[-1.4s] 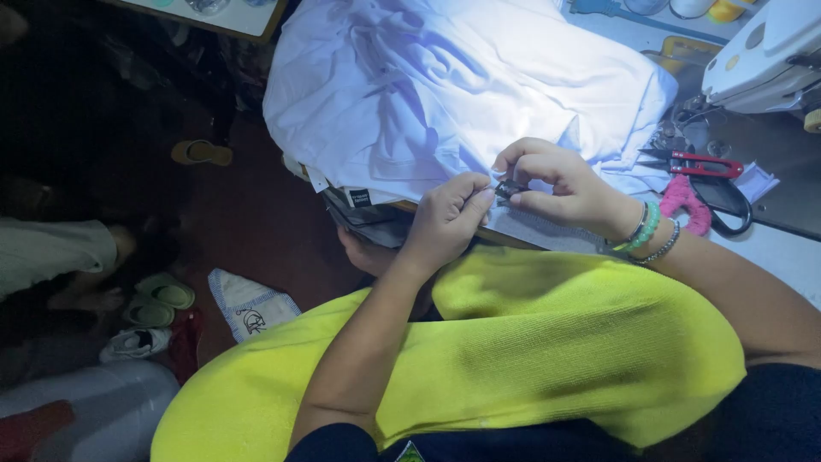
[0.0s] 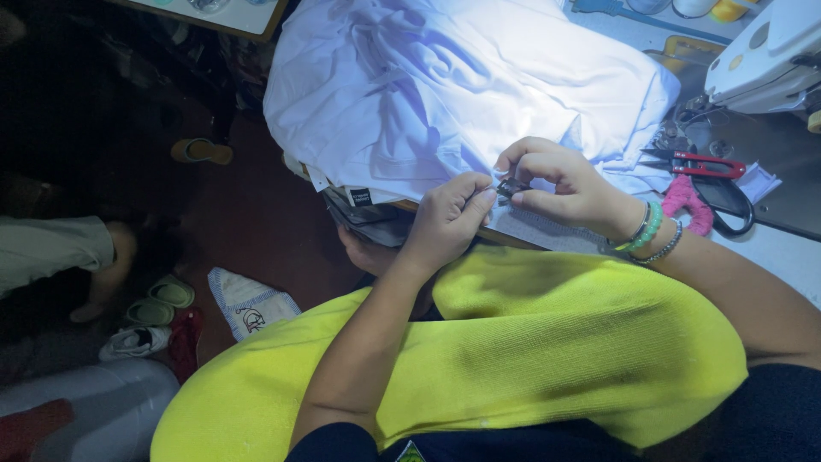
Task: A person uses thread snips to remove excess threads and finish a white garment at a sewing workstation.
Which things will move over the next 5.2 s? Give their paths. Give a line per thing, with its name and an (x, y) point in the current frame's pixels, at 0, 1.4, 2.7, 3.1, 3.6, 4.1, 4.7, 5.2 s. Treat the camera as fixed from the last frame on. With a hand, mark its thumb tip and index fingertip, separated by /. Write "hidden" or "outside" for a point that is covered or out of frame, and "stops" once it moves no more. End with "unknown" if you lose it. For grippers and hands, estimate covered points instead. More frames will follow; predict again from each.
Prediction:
small metal razor blade: (505, 190) (506, 188) (506, 186) (506, 186) (506, 185) (509, 180) (504, 183) (502, 168)
left hand: (491, 188)/(495, 197) (491, 187)/(495, 196) (491, 188)/(493, 193) (491, 188)/(495, 195) (489, 187)/(493, 195) (485, 184)/(492, 189) (465, 185)/(478, 186) (479, 178)/(485, 175)
right hand: (508, 193)/(524, 195) (510, 191)/(523, 194) (510, 190)/(524, 194) (509, 192)/(524, 193) (508, 192)/(522, 194) (508, 186)/(524, 191) (511, 191)/(519, 193) (500, 172)/(513, 174)

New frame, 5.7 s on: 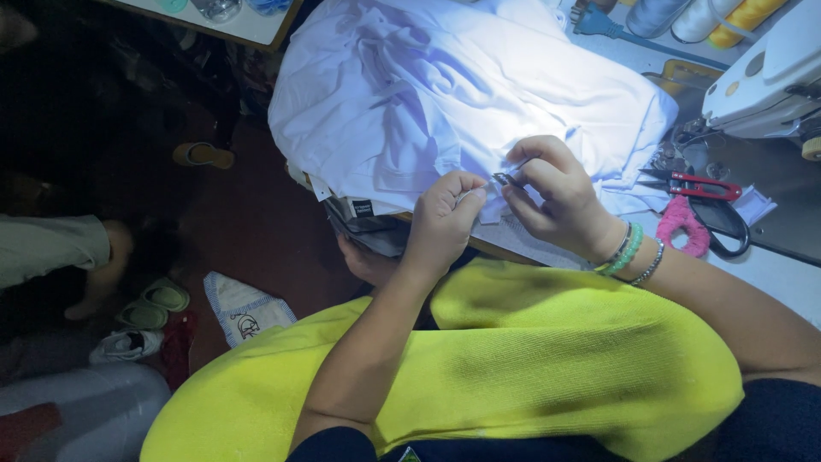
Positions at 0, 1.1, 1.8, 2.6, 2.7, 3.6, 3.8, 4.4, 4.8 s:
white shirt: (459, 108) (459, 107) (457, 100) (457, 99) (456, 96) stops
small metal razor blade: (503, 180) (501, 178) (539, 174) (535, 155) (533, 159) (507, 198) (501, 207) (509, 186) (502, 186)
left hand: (482, 192)/(488, 191) (476, 197)/(486, 197) (480, 154)/(449, 127) (455, 169)/(457, 156) (502, 177)/(497, 164) (481, 192)/(479, 184) (487, 196)/(480, 182) (487, 194)/(472, 185) (486, 194)/(470, 185)
right hand: (502, 180)/(520, 187) (503, 178)/(519, 185) (538, 185)/(560, 193) (531, 166)/(543, 178) (527, 172)/(540, 182) (518, 211)/(526, 221) (502, 209)/(512, 213) (509, 188)/(523, 198) (500, 188)/(518, 198)

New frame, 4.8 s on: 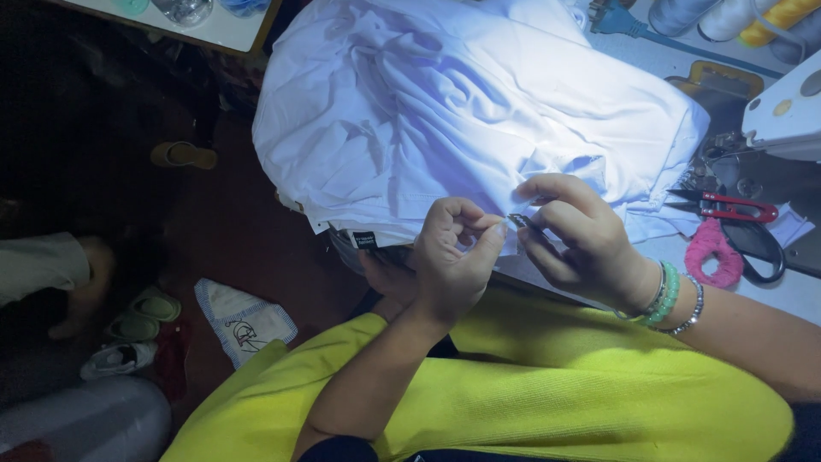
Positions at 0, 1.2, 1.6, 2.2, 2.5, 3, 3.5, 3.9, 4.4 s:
left hand: (500, 226)/(482, 217) (495, 233)/(479, 223) (488, 234)/(471, 222) (499, 221)/(502, 227) (499, 226)/(504, 235) (502, 230)/(508, 238) (493, 229)/(498, 237) (495, 231)/(499, 241) (490, 233)/(492, 241)
right hand: (517, 224)/(538, 235) (526, 216)/(543, 226) (531, 219)/(547, 229) (535, 237)/(548, 243) (527, 220)/(543, 233) (522, 218)/(537, 233) (535, 216)/(555, 229) (524, 215)/(539, 227) (532, 219)/(550, 229)

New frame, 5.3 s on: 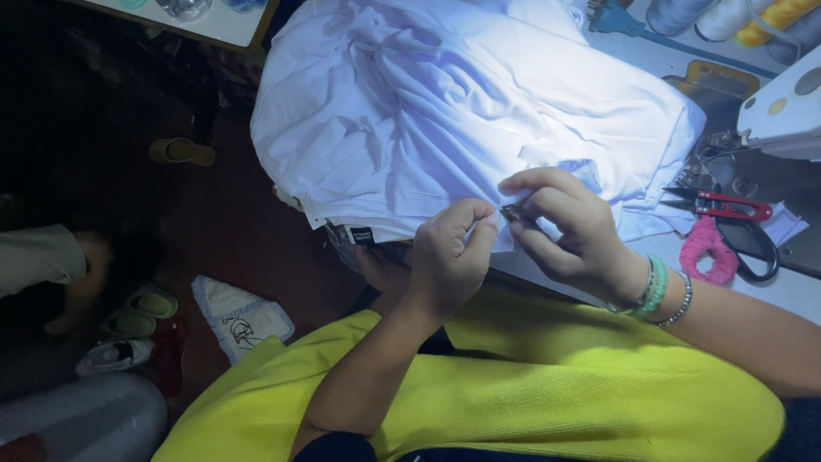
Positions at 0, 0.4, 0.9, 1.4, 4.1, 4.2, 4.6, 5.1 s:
white shirt: (455, 113) (457, 114) (457, 114) (456, 115) (491, 117) (476, 103) (469, 124) (434, 133)
small metal razor blade: (511, 212) (509, 205) (513, 209) (508, 202) hidden hidden (666, 106) (576, 147)
left hand: (486, 216)/(495, 226) (483, 219)/(492, 232) (477, 222)/(484, 231) (473, 226)/(483, 231) outside outside outside (407, 126)/(342, 69)

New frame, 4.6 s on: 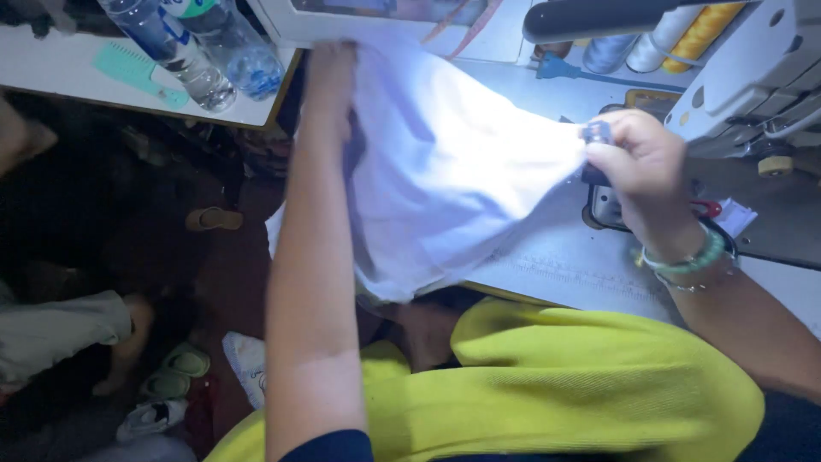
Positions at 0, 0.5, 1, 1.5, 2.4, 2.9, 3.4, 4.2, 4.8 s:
white shirt: (443, 167) (416, 178) (468, 176) (457, 182) (414, 180) (408, 173) (406, 182) (389, 183) (390, 183)
small metal razor blade: (595, 133) (538, 175) (546, 181) (567, 178) (521, 106) (537, 89) (455, 104) (456, 116) (462, 118)
left hand: (365, 50)/(352, 50) (392, 175)/(338, 137) (400, 96)/(407, 109) (341, 159)/(339, 166) (299, 113)/(298, 124) (294, 121)/(276, 107) (406, 138)/(379, 97) (506, 279)/(481, 236) (501, 294)/(486, 277)
right hand: (589, 150)/(592, 161) (538, 187)/(554, 191) (548, 191)/(564, 195) (577, 186)/(606, 188) (519, 121)/(539, 130) (535, 104)/(551, 112) (450, 117)/(455, 118) (453, 124)/(462, 128) (460, 127)/(469, 131)

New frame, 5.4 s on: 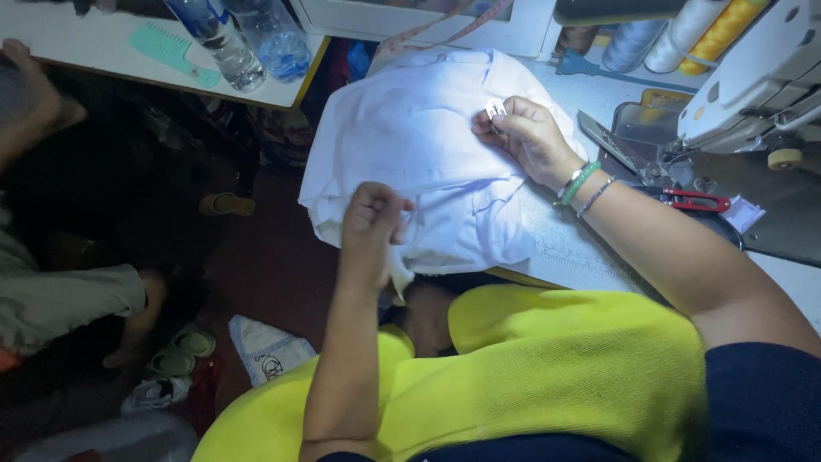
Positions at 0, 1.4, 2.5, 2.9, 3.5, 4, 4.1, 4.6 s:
white shirt: (426, 159) (424, 145) (422, 145) (422, 145) (422, 144) (426, 136) (426, 135) (423, 144)
small metal razor blade: (495, 110) (524, 160) (512, 168) (510, 166) (508, 167) (515, 162) (522, 159) (541, 138)
left hand: (401, 199)/(394, 201) (496, 166)/(483, 168) (490, 175)/(477, 164) (489, 176)/(476, 165) (482, 175)/(467, 164) (465, 171)/(450, 159) (463, 171)/(451, 159) (472, 165)/(474, 163)
right hand: (489, 115)/(494, 122) (511, 170)/(519, 180) (506, 178)/(521, 183) (506, 176)/(521, 183) (504, 176)/(517, 183) (509, 175)/(524, 183) (515, 170)/(527, 180) (531, 153)/(539, 161)

